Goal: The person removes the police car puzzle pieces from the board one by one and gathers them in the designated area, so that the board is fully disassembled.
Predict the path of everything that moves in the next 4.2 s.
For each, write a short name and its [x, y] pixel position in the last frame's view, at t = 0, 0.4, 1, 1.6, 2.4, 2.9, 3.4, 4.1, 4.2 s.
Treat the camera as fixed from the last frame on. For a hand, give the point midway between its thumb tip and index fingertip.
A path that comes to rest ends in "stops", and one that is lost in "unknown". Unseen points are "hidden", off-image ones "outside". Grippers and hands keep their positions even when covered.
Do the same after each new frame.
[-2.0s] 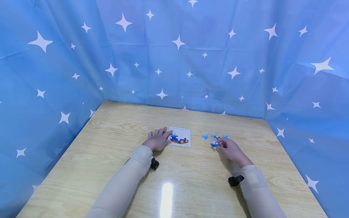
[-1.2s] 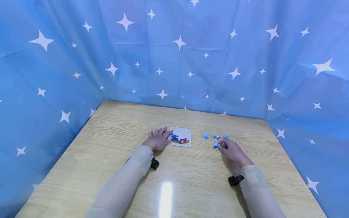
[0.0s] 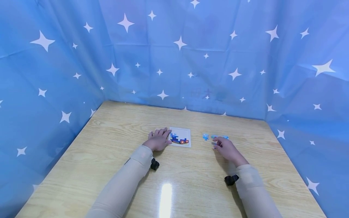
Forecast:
right hand: [218, 143] [208, 139] [192, 138] [186, 137] [181, 136] stops

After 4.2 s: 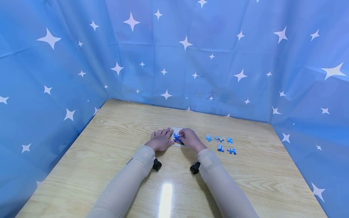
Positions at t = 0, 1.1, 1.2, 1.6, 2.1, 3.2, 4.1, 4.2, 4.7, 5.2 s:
light and dark blue puzzle piece: [177, 137] [177, 136] [177, 136] [177, 137] [177, 136] [182, 136] [186, 138] [187, 137] [191, 139] [195, 140]
right hand: [183, 136] [182, 136] [182, 136] [182, 136] [182, 136] [187, 137] [192, 138] [192, 138] [196, 139] [201, 141]

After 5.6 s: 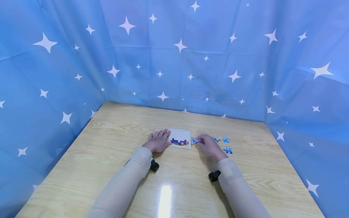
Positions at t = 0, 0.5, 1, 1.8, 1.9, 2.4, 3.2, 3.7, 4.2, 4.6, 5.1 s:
light and dark blue puzzle piece: [195, 141] [199, 143] [203, 143] [206, 146] [206, 145] hidden hidden [209, 147] stops
right hand: [201, 142] [205, 143] [209, 144] [212, 147] [211, 147] [203, 143] [191, 144] stops

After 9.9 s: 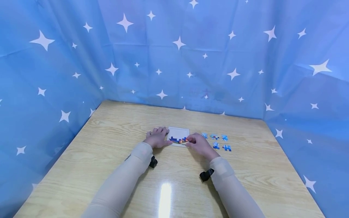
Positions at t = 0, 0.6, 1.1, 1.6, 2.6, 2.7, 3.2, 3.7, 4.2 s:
blue and red corner puzzle piece: [185, 140] [190, 140] [198, 141] [206, 146] [225, 150] [226, 151] [229, 156] stops
right hand: [190, 142] [195, 142] [203, 143] [212, 147] [231, 153] [232, 154] [235, 158] stops

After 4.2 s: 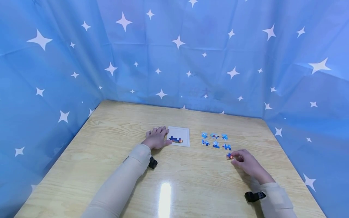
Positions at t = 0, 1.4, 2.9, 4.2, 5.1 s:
right hand: [235, 159] [202, 144] [186, 143] [183, 140] [186, 141]

